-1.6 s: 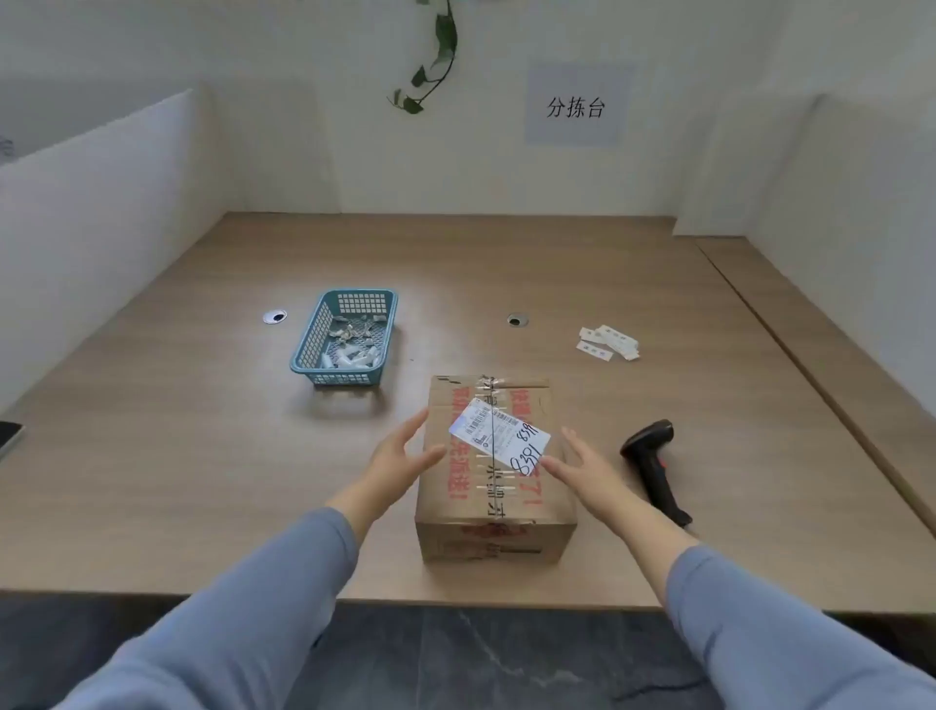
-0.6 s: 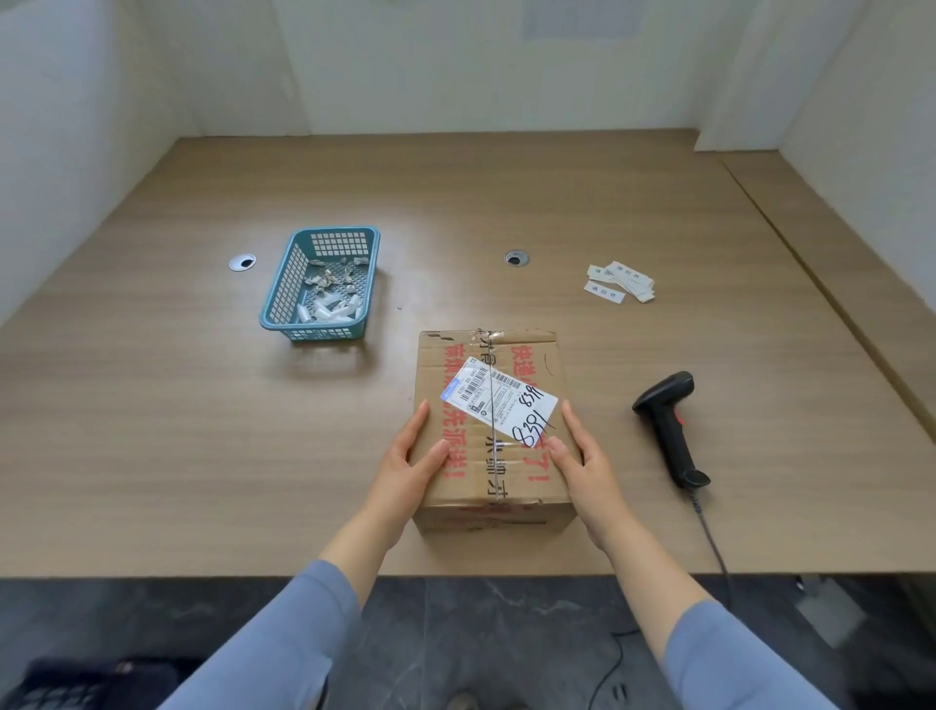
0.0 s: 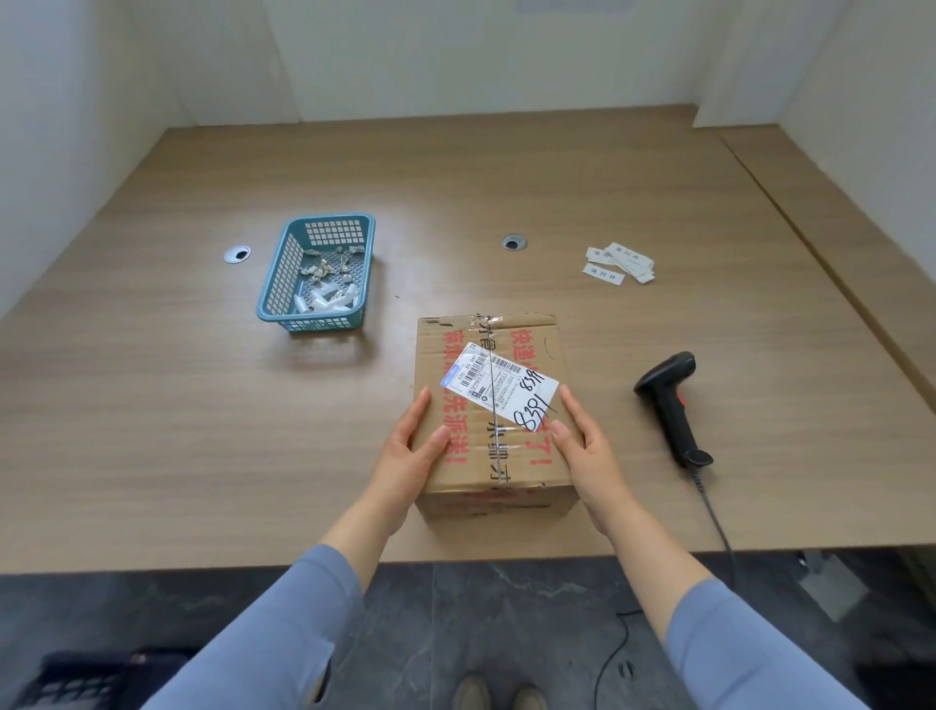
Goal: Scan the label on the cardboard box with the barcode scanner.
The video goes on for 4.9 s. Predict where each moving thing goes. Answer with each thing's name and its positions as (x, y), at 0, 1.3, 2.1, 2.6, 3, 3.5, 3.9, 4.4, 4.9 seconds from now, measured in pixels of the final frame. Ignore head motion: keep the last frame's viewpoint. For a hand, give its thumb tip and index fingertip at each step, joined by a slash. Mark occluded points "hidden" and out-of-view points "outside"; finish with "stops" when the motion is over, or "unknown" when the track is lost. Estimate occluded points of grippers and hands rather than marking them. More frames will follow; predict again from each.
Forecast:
black barcode scanner: (671, 407) (671, 407) (668, 395) (666, 389) (672, 361) (590, 360) (563, 372) (552, 359) (550, 364)
right hand: (549, 424)/(559, 385) (549, 421)/(559, 385) (652, 421)/(678, 395) (654, 421)/(674, 389) (652, 383)/(661, 354) (578, 402)/(565, 357) (552, 398)/(548, 389) (538, 379)/(547, 384) (539, 386)/(545, 388)

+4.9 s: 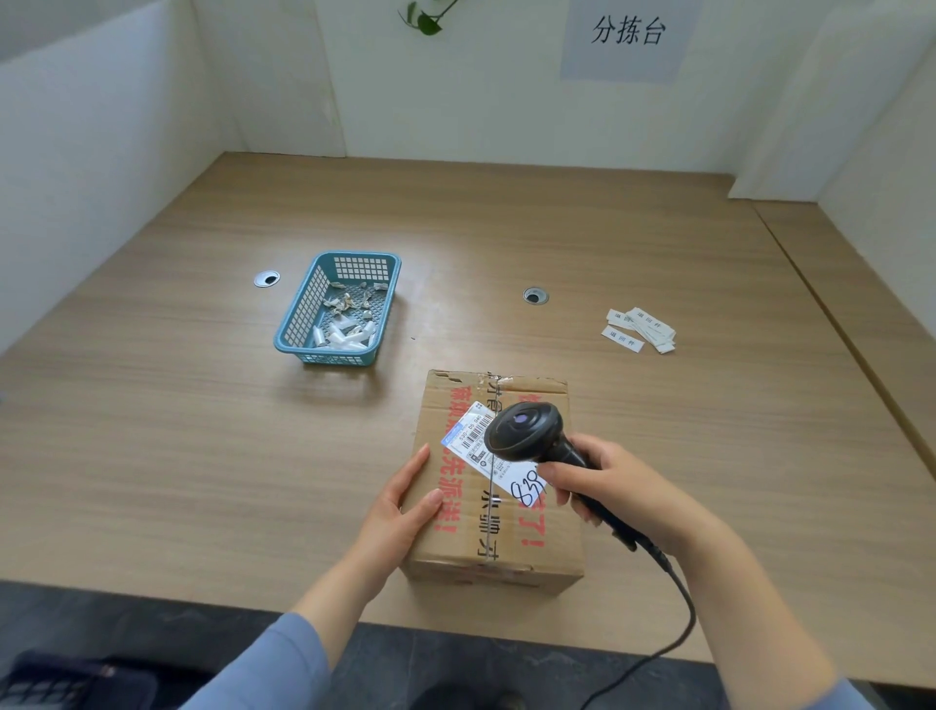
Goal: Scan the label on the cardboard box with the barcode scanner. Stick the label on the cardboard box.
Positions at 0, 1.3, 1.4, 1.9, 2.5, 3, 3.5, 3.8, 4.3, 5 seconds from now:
black barcode scanner: (550, 451) (630, 426) (638, 430) (681, 456) (686, 465) (683, 472) (686, 474) (687, 493) stops
cardboard box: (493, 479) (493, 479) (493, 479) (493, 479) (493, 479) (493, 479) (493, 479) (493, 479) (491, 476) (492, 459)
left hand: (441, 493)/(428, 445) (445, 493)/(433, 445) (445, 494)/(435, 446) (443, 493)/(436, 447) (441, 496)/(438, 450) (442, 497)/(437, 450) (443, 498)/(436, 449) (444, 493)/(434, 447) (447, 491)/(431, 446) (446, 472)/(433, 429)
right hand: (536, 471)/(542, 472) (613, 470)/(623, 421) (624, 475)/(632, 421) (665, 492)/(688, 457) (669, 495)/(692, 473) (665, 500)/(695, 476) (658, 502)/(700, 477) (633, 493)/(650, 458) (542, 499)/(552, 459) (535, 486)/(551, 445)

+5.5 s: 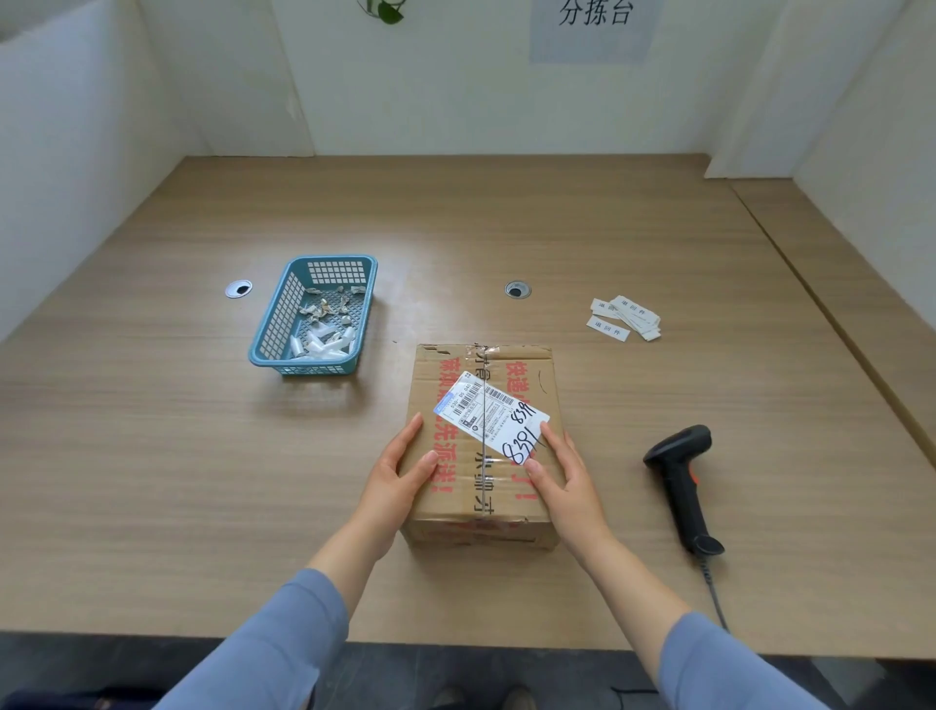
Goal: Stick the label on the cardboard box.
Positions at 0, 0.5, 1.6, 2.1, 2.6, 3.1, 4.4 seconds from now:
small white sticker label: (608, 328) (608, 328) (608, 328) (608, 328) (600, 330) (608, 325) (493, 344)
right hand: (525, 461)/(538, 422) (525, 463)/(539, 422) (604, 351)/(608, 338) (615, 336)/(620, 321) (603, 335)/(621, 330) (610, 331)/(614, 333) (511, 336)/(500, 334)

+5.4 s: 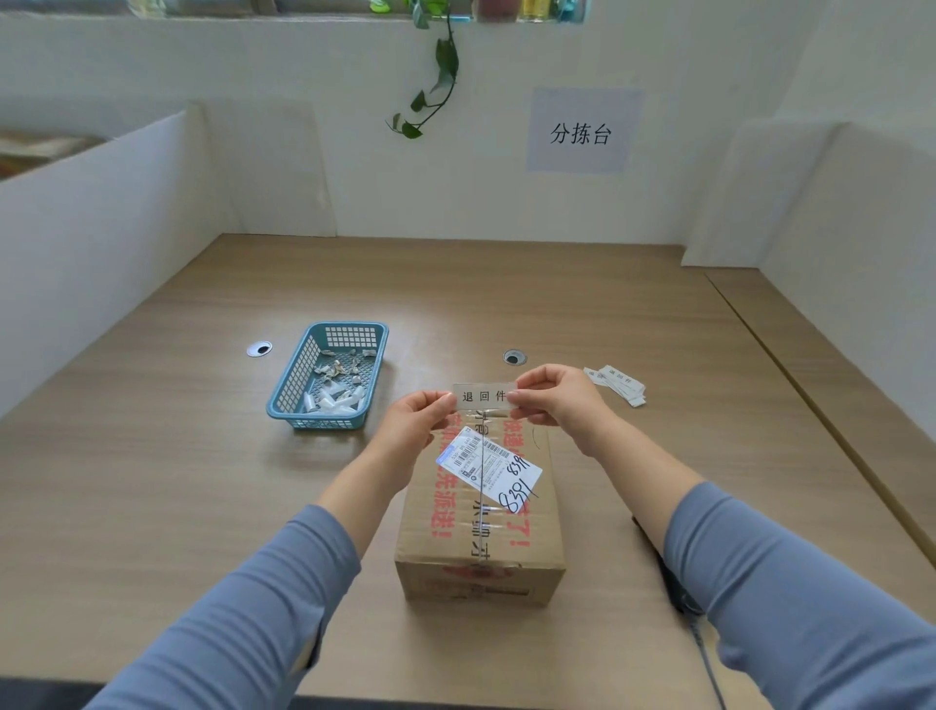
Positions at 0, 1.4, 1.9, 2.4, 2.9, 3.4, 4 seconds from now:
small white sticker label: (483, 397) (503, 409) (506, 408) (501, 399) (481, 400) stops
left hand: (457, 398)/(456, 402) (473, 417)/(474, 419) (478, 416)/(480, 422) (474, 406)/(473, 411) (482, 402)/(482, 406) stops
right hand: (506, 400)/(516, 386) (532, 408)/(535, 396) (535, 407)/(538, 395) (524, 398)/(523, 395) (483, 412)/(477, 404) stops

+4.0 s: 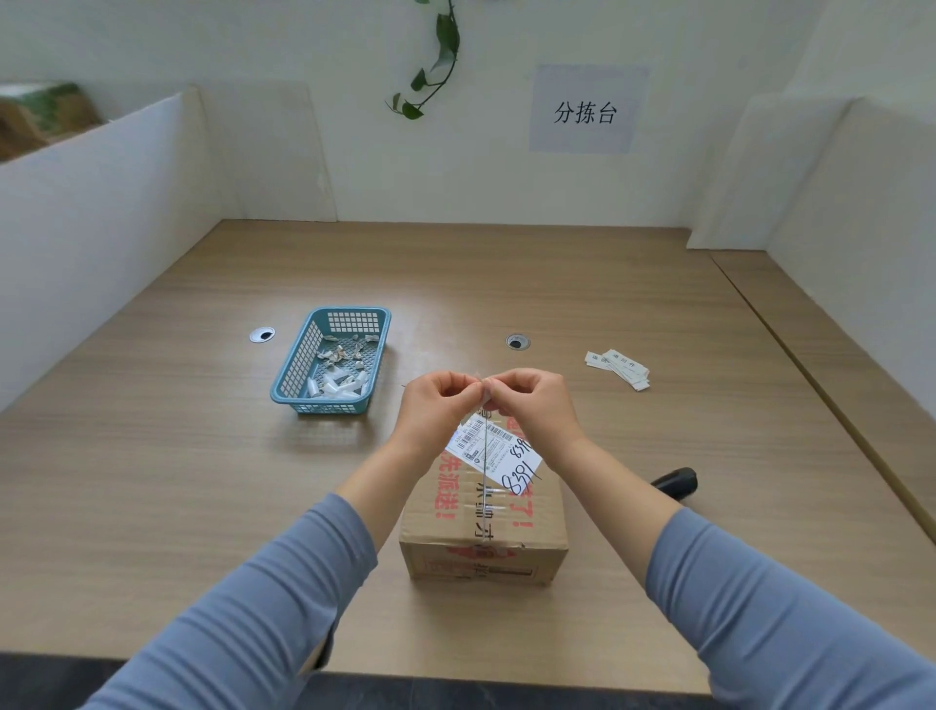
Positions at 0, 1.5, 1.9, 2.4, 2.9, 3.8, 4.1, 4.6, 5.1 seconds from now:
small white sticker label: (484, 385) (484, 384) (482, 385) (483, 383) (477, 380) (506, 388) (507, 385) (491, 388) (470, 381)
translucent sticker backing paper: hidden hidden hidden hidden hidden (372, 384) (355, 385) (356, 390) (329, 369)
left hand: (488, 387)/(485, 394) (485, 386)/(480, 391) (483, 387)/(481, 392) (482, 388)/(478, 392) (481, 384)/(476, 392) (375, 393)/(378, 394) (356, 398)/(358, 399) (348, 393)/(353, 394) (326, 375)/(327, 374)
right hand: (484, 388)/(481, 394) (487, 391)/(481, 394) (477, 383)/(478, 392) (485, 389)/(487, 390) (477, 379)/(481, 387) (521, 386)/(526, 391) (522, 384)/(527, 389) (507, 386)/(510, 393) (486, 382)/(486, 388)

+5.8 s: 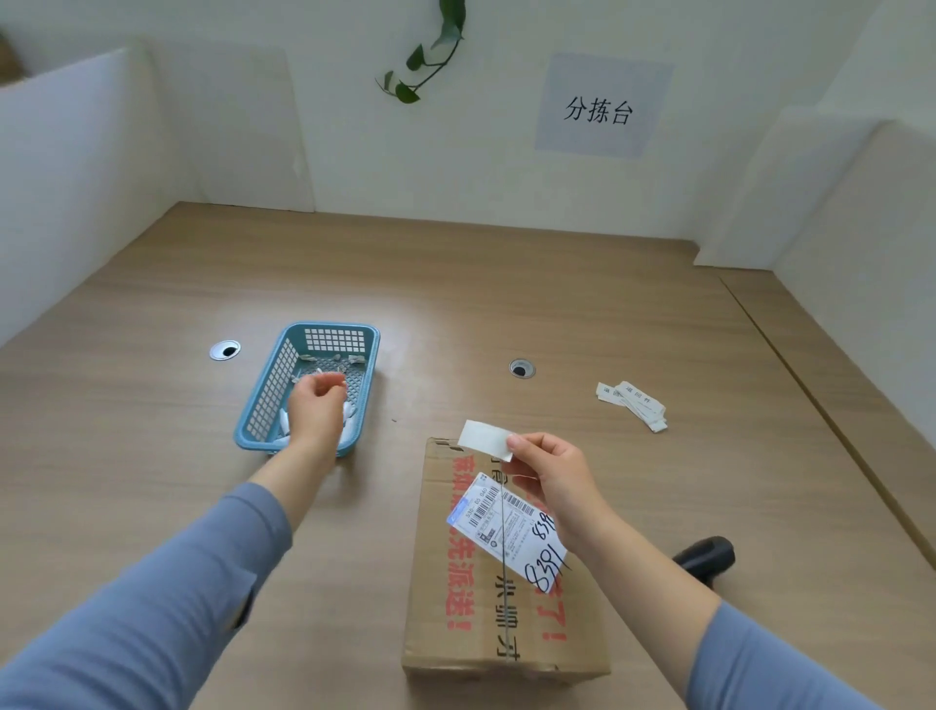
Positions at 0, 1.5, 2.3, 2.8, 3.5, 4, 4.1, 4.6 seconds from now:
small white sticker label: (486, 439) (514, 429) (505, 451) (503, 449) (499, 425) (472, 433) (468, 434) (463, 440)
left hand: (338, 393)/(344, 379) (478, 429)/(488, 431) (461, 450)/(474, 456) (475, 434)/(469, 442) (464, 417)/(464, 423) (444, 429)/(443, 430) (441, 430)/(438, 432) (439, 441)/(432, 443)
right hand: (505, 442)/(506, 449) (547, 451)/(550, 453) (527, 457)/(530, 459) (530, 452)/(535, 459) (531, 430)/(535, 434) (491, 442)/(498, 443) (486, 443)/(501, 428) (484, 439)/(489, 446)

